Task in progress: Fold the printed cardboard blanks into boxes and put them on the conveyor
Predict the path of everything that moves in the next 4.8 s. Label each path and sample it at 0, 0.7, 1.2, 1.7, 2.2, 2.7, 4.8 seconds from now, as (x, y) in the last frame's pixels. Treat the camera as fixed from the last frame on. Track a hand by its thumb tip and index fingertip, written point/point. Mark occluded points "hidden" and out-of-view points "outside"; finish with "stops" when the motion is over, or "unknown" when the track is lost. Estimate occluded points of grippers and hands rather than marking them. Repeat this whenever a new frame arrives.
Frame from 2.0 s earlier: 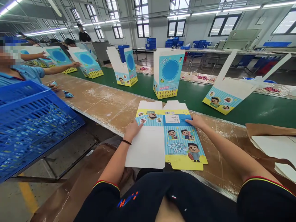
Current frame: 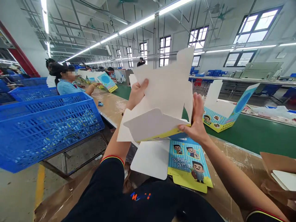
blue and yellow printed cardboard box: (157, 102) (167, 123) (173, 138) (176, 142) (169, 137) (168, 136) (157, 139)
left hand: (150, 77)/(150, 80) (159, 97)/(158, 102) (146, 110)/(156, 124) (140, 110)/(146, 121) (159, 122)/(151, 133) (163, 132)/(160, 137) (139, 143)/(135, 126)
right hand: (178, 128)/(199, 94) (208, 158)/(193, 115) (220, 124)/(207, 132) (216, 107)/(192, 116) (188, 110)/(181, 129) (173, 130)/(173, 136) (176, 137)/(174, 143)

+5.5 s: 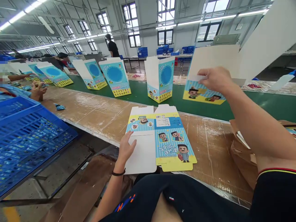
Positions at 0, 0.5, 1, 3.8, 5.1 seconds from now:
blue and yellow printed cardboard box: (217, 74) (233, 94) (167, 84) stops
blue and yellow printed cardboard box: (156, 139) (156, 139) (156, 139) (148, 144) (152, 146)
left hand: (135, 139)/(134, 132) (134, 144)/(131, 139) (130, 132)/(127, 130) (94, 120)/(131, 127) (136, 154)/(138, 135)
right hand: (201, 82)/(198, 80) (224, 95)/(220, 96) (192, 103)/(194, 108) (185, 123)/(170, 125) (163, 144)/(153, 139)

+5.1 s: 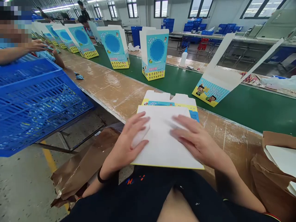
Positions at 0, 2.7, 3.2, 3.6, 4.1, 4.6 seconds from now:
blue and yellow printed cardboard box: (164, 137) hidden (284, 100) stops
blue and yellow printed cardboard box: (171, 102) (171, 102) (171, 102) (168, 127) (174, 87) (183, 95)
left hand: (147, 141)/(153, 122) (145, 126)/(144, 119) (145, 110)/(140, 107) (147, 111)/(145, 108) (133, 85)/(133, 85) (111, 51)/(103, 53)

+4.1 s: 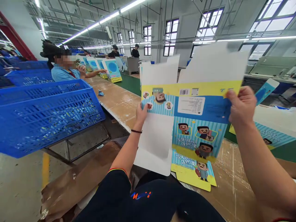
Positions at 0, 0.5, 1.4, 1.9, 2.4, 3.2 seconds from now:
blue and yellow printed cardboard box: (185, 108) (194, 114) (202, 111) (176, 138) (175, 139) (171, 141)
left hand: (146, 104)/(146, 103) (136, 80)/(130, 80) (165, 71)/(163, 75) (167, 99)/(169, 105) (162, 115)/(155, 127) (158, 156)/(161, 135)
right hand: (227, 87)/(233, 92) (197, 125)/(196, 118) unknown

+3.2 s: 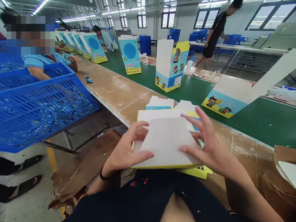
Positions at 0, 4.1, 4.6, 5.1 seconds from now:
blue and yellow printed cardboard box: (178, 108) (168, 93) (188, 76) (183, 89)
left hand: (152, 154)/(156, 128) (119, 61)/(119, 65) (132, 83)/(132, 67) (145, 48)/(136, 57)
right hand: (181, 146)/(185, 112) (179, 136)/(192, 94) (226, 134)/(287, 60) (239, 125)/(264, 65)

